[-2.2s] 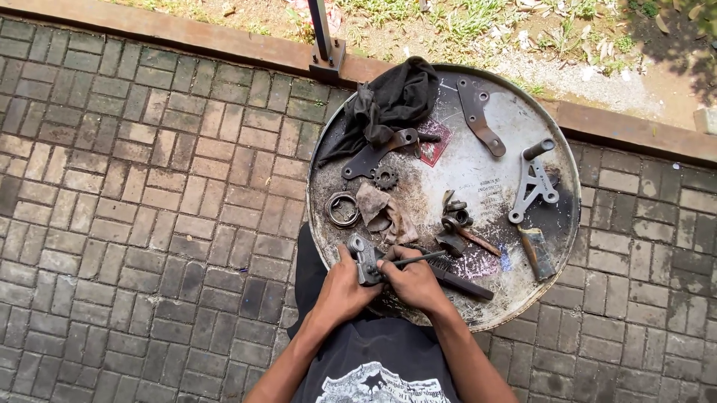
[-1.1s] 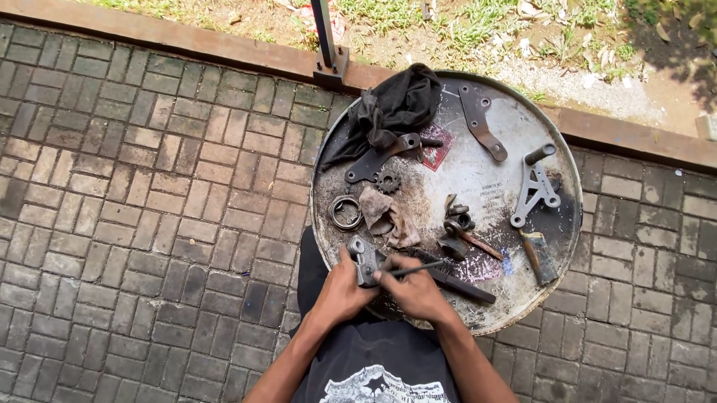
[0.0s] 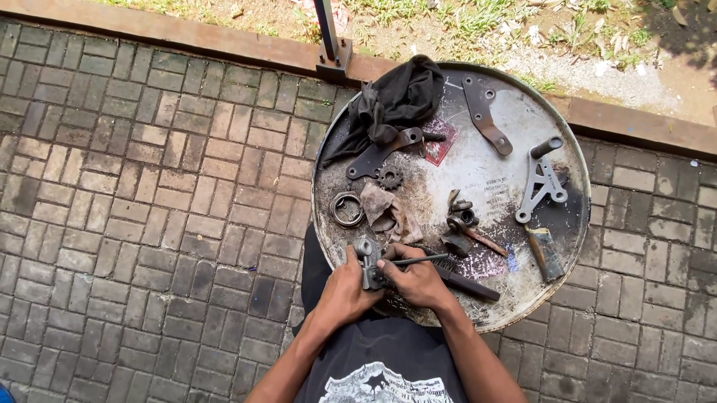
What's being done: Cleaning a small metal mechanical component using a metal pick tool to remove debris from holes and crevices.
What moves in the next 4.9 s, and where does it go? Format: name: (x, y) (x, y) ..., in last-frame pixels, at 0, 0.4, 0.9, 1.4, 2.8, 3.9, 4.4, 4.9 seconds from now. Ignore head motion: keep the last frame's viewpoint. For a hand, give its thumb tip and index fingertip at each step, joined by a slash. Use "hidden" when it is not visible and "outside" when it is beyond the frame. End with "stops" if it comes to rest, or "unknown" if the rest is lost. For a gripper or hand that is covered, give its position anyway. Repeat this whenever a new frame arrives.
gray cast metal mounting block with holes: (371, 263) (371, 262) (371, 263) (372, 263) (377, 262) (397, 279) (399, 284) (390, 277)
thin metal pick tool: (413, 261) (415, 261) (411, 255) (413, 251) (456, 322) (471, 292) (443, 290) (441, 282)
left hand: (386, 289)/(359, 251) (384, 288)/(361, 253) (389, 290)/(356, 247) (388, 291)/(356, 244) (396, 293)/(362, 255) (423, 297)/(391, 287) (423, 307)/(401, 301) (403, 304)/(389, 291)
right hand: (381, 260)/(378, 269) (379, 256)/(378, 266) (379, 253)/(380, 261) (389, 247)/(390, 255) (461, 299)/(456, 293) (451, 289)/(450, 286) (432, 291)/(432, 293) (427, 282)/(426, 288)

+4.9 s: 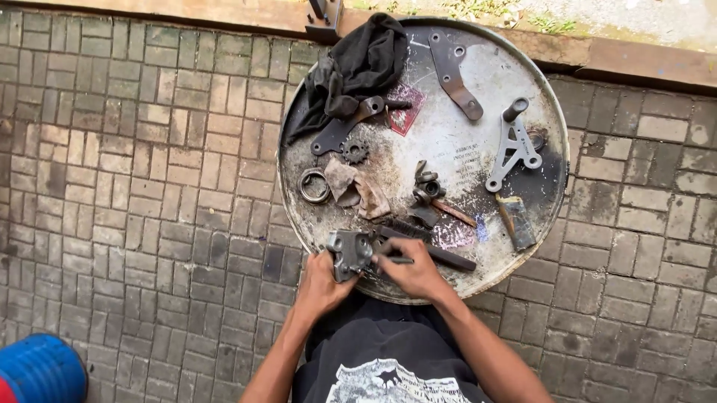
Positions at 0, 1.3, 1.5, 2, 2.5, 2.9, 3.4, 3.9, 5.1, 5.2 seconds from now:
left hand: (362, 279)/(349, 267) (352, 277)/(340, 258) (353, 277)/(340, 257) (354, 276)/(346, 255) (351, 273)/(342, 252) (350, 275)/(342, 254) (346, 278)/(340, 257) (346, 280)/(339, 258) (355, 273)/(349, 251) (357, 274)/(349, 251)
right hand: (378, 259)/(376, 264) (370, 263)/(369, 264) (371, 257)/(369, 258) (378, 256)/(376, 258) (380, 262)/(379, 262) (380, 262)/(378, 263) (384, 259)/(381, 261) (390, 247)/(385, 252) (377, 248)/(375, 250) (376, 255)/(374, 257)

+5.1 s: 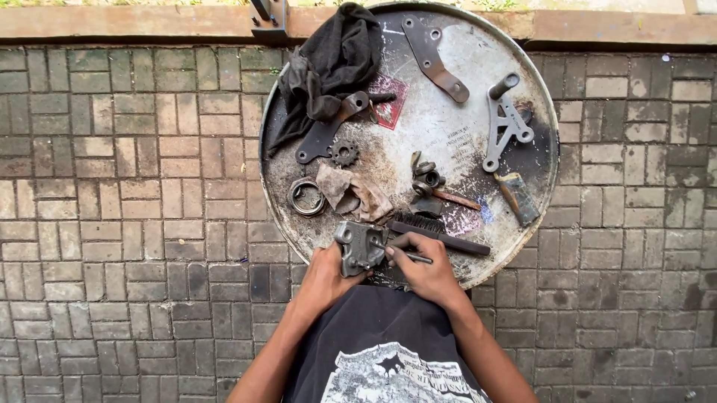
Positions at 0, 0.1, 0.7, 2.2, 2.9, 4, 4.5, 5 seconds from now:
gray cast metal mounting block with holes: (361, 246) (360, 246) (359, 248) (346, 229) stops
thin metal pick tool: (404, 254) (406, 255) (407, 249) (395, 249) (391, 238) (384, 239) (385, 232) (385, 243)
left hand: (372, 279)/(360, 256) (375, 279)/(361, 257) (370, 279)/(361, 257) (343, 234)/(320, 222) (333, 219)/(321, 215) (335, 220)/(327, 213) stops
right hand: (393, 248)/(390, 251) (394, 256)/(392, 258) (399, 247)/(395, 251) (399, 258)/(387, 243) (394, 248)/(389, 240) (397, 244)/(386, 244) (392, 242)/(383, 240) (389, 254)/(376, 253)

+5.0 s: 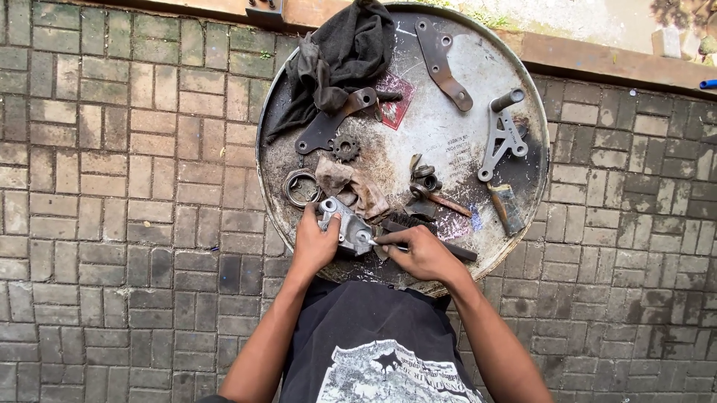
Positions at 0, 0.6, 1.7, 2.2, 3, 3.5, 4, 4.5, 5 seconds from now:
thin metal pick tool: (387, 244) (388, 240) (391, 247) (394, 250) (391, 235) (388, 225) (373, 200) (367, 206) (369, 208)
right hand: (390, 256)/(376, 253) (389, 253)/(379, 249) (393, 261)/(382, 254) (396, 257)/(383, 249) (382, 237)/(374, 225) (368, 232)/(363, 227) (347, 210)/(350, 205) (342, 220)/(346, 216) (344, 223)/(348, 221)

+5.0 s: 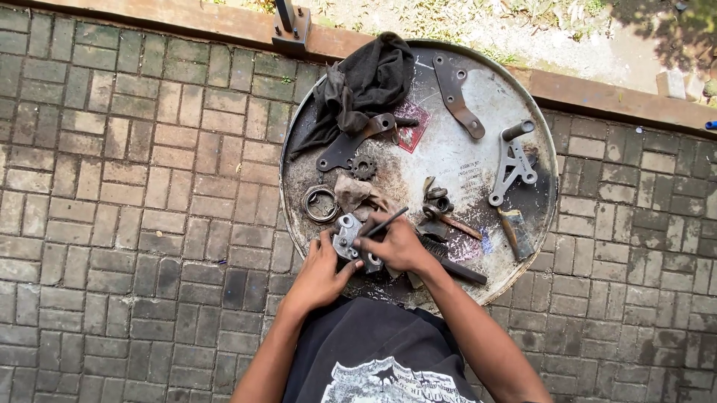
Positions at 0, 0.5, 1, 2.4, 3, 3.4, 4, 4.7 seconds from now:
thin metal pick tool: (383, 224) (385, 225) (385, 218) (367, 221) (371, 215) (373, 214) (376, 217) (379, 220)
right hand: (359, 237)/(362, 235) (357, 240)/(363, 237) (358, 228)/(361, 227) (346, 233)/(351, 231) (350, 230)/(352, 229) (350, 231)/(355, 228) (352, 233)/(354, 229) (352, 228)/(354, 223)

